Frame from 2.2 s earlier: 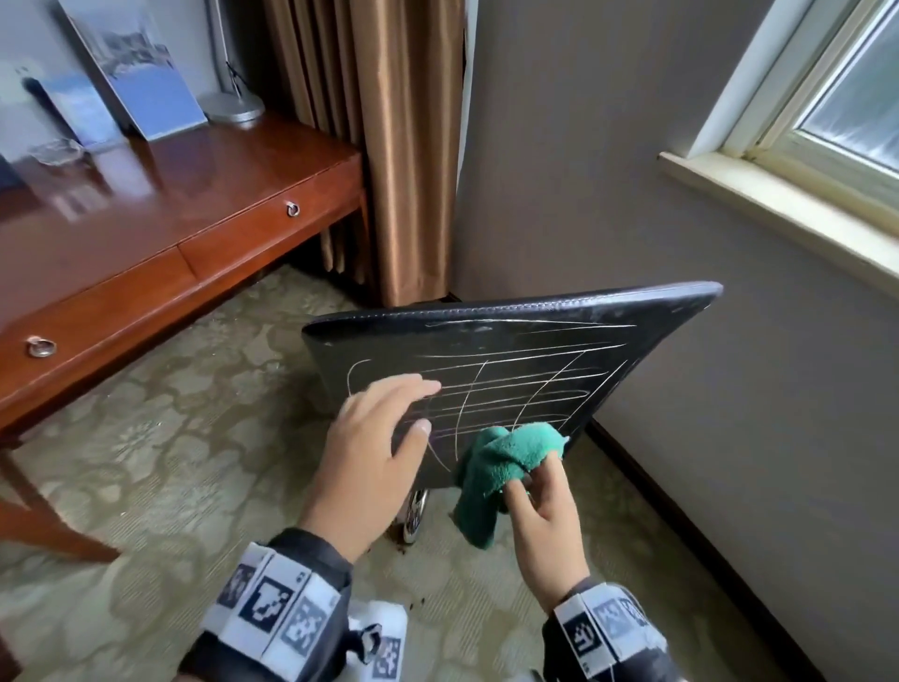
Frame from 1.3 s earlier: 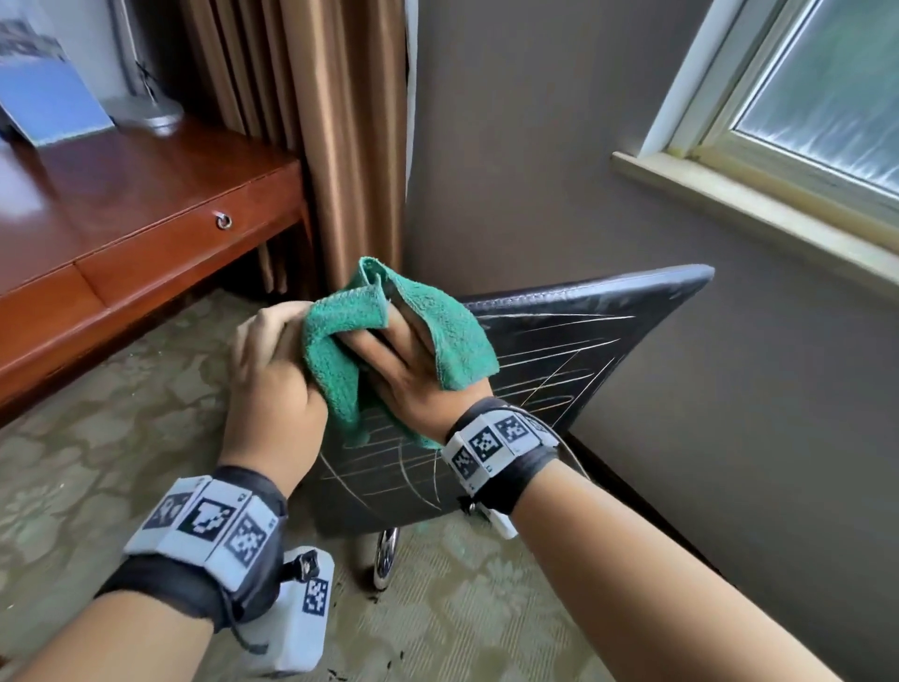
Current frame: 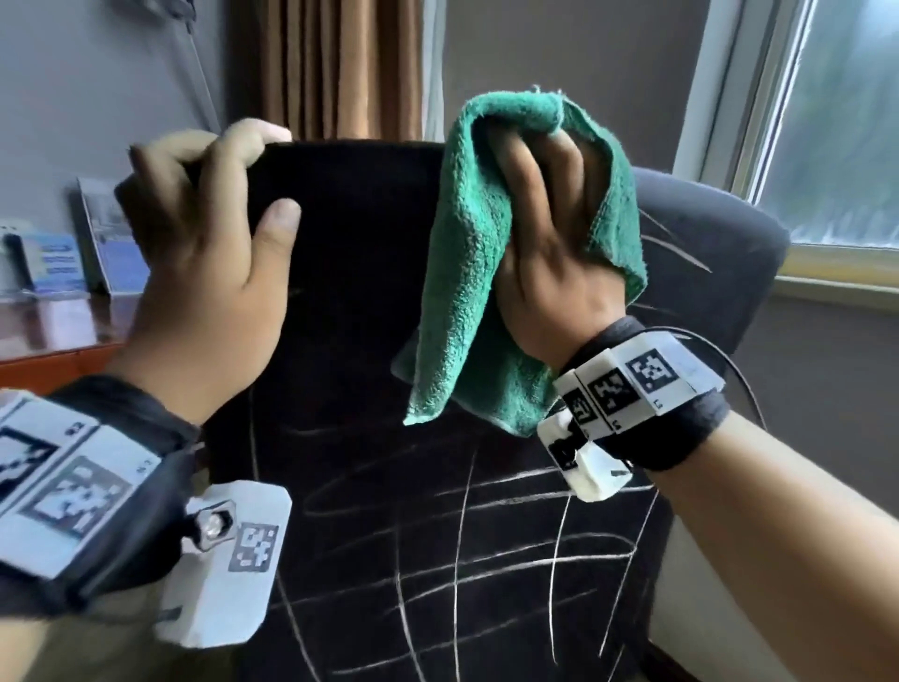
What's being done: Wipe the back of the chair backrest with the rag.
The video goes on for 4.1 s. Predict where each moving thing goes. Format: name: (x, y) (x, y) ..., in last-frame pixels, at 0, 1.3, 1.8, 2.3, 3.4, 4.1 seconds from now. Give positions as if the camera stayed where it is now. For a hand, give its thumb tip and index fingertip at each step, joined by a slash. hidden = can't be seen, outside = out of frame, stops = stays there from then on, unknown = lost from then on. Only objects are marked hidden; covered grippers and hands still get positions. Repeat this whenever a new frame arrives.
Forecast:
green cleaning rag: (506, 253) hidden hidden (491, 322) (419, 342) (411, 313)
left hand: (280, 209)/(272, 145) (402, 210)/(366, 146) (323, 204)/(326, 117) (292, 214)/(304, 125) (246, 220)/(251, 111) (248, 315)/(185, 208)

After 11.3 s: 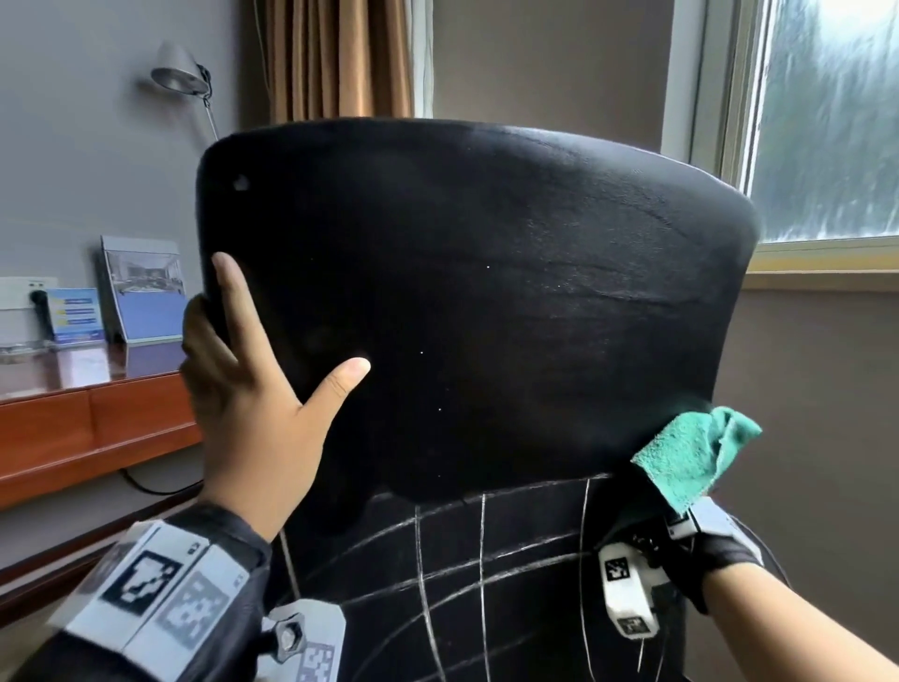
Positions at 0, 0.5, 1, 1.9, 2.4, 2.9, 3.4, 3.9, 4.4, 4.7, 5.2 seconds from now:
green cleaning rag: hidden hidden (520, 436) (331, 458) (318, 376) (299, 365) (343, 517) (437, 325) (442, 409) (386, 455) (336, 577)
left hand: (361, 353)/(221, 258) (377, 354)/(237, 257) (297, 342)/(229, 249) (231, 355)/(206, 277) (236, 396)/(219, 316) (188, 395)/(197, 320) (240, 404)/(201, 353) (249, 413)/(199, 372) (246, 399)/(201, 376) (225, 400)/(199, 378) (238, 487)/(216, 423)

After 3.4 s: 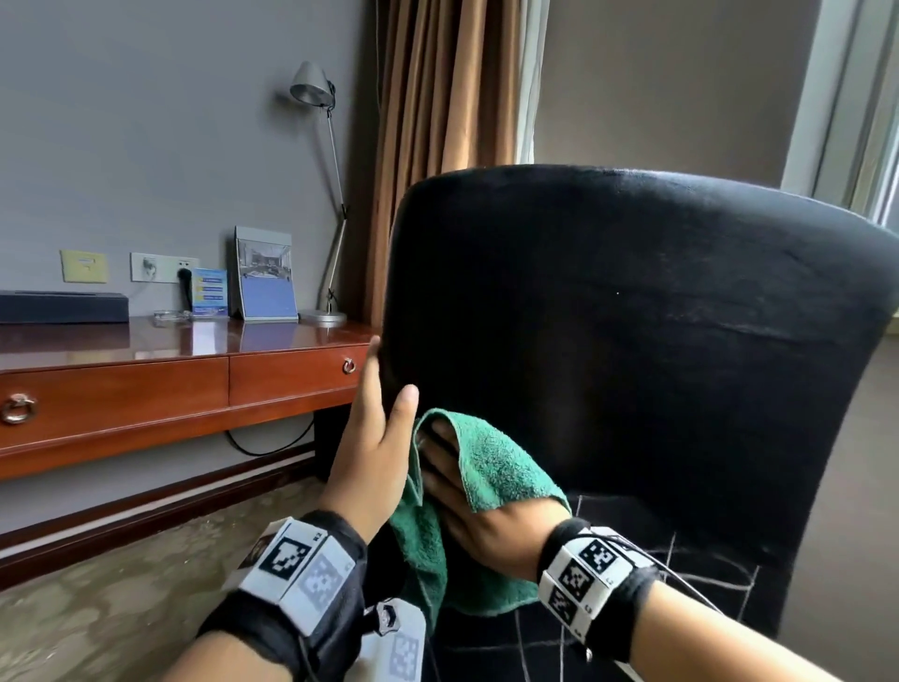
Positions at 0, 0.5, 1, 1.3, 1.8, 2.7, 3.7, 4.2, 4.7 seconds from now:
green cleaning rag: (471, 492) (578, 339) (577, 412) (515, 445) (459, 542) (463, 603) (453, 631) outside outside
left hand: (408, 385)/(375, 340) (411, 394)/(366, 355) (419, 382)/(370, 359) (412, 381)/(369, 360) (408, 451)/(378, 398) (399, 439)/(352, 419) (432, 516)/(352, 438) (434, 520)/(348, 441) (430, 516)/(344, 438)
right hand: (438, 501)/(419, 450) (551, 322)/(561, 260) (525, 389)/(572, 322) (461, 452)/(479, 380) (412, 557)/(394, 504) (453, 609)/(398, 591) (432, 649)/(394, 584) outside outside

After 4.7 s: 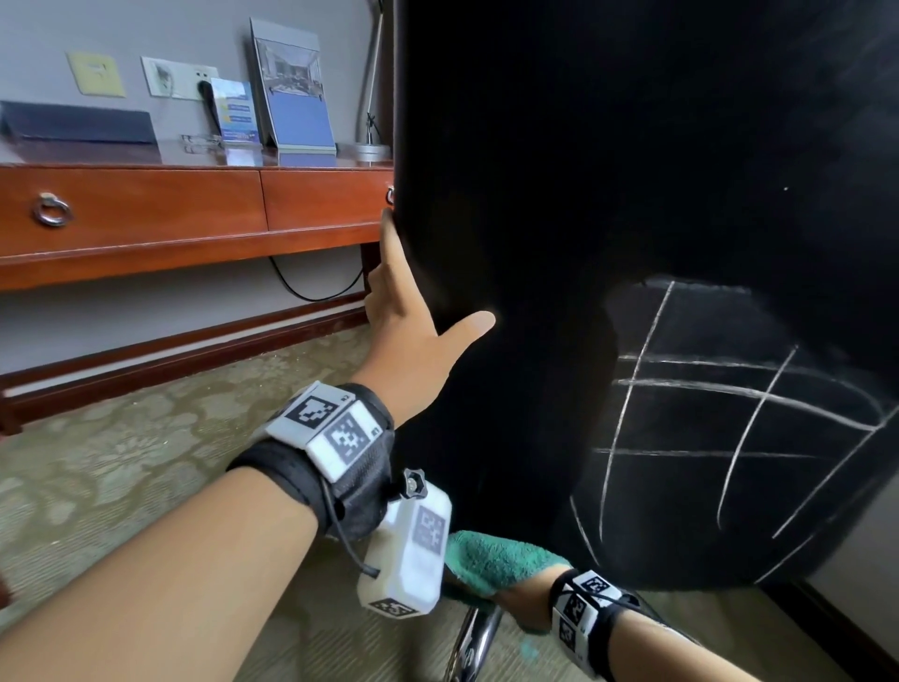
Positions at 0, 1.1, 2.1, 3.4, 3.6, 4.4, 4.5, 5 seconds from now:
green cleaning rag: (499, 562) (629, 344) (674, 371) (602, 560) (609, 563) (737, 439) (751, 409) (875, 264)
left hand: (489, 309)/(382, 207) (530, 310)/(397, 211) (584, 277)/(416, 168) (562, 302)/(413, 192) (556, 301)/(411, 194) (531, 306)/(410, 193) stops
right hand: (470, 580)/(468, 544) (612, 337)/(563, 291) (651, 373)/(625, 318) (598, 577)/(569, 538) (599, 567)/(565, 531) (721, 433)/(677, 397) (732, 411)/(688, 374) (851, 247)/(833, 179)

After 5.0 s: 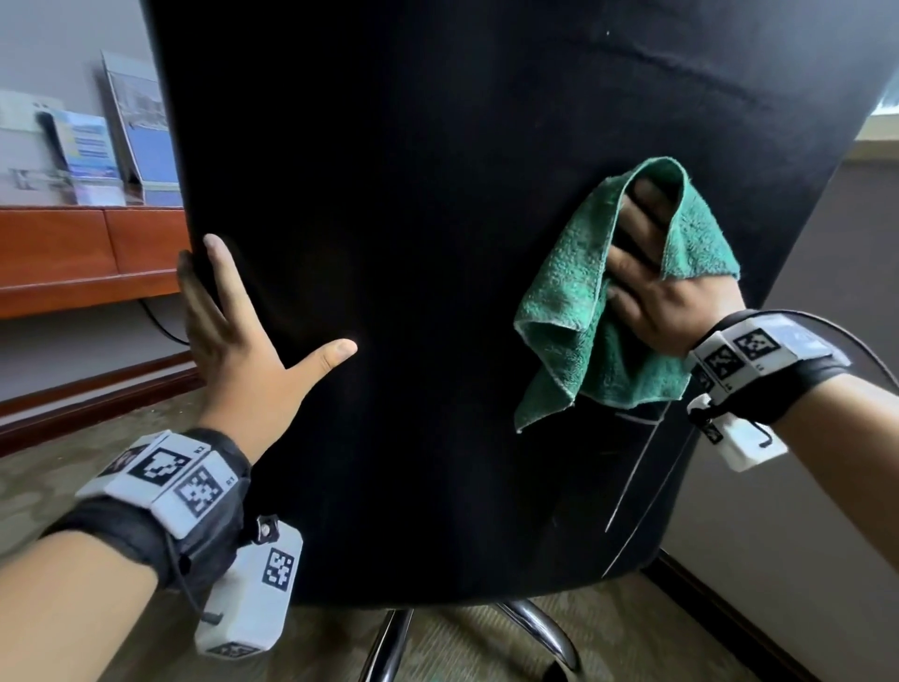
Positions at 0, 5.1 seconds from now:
left hand: (351, 339)/(210, 236) (402, 350)/(256, 249)

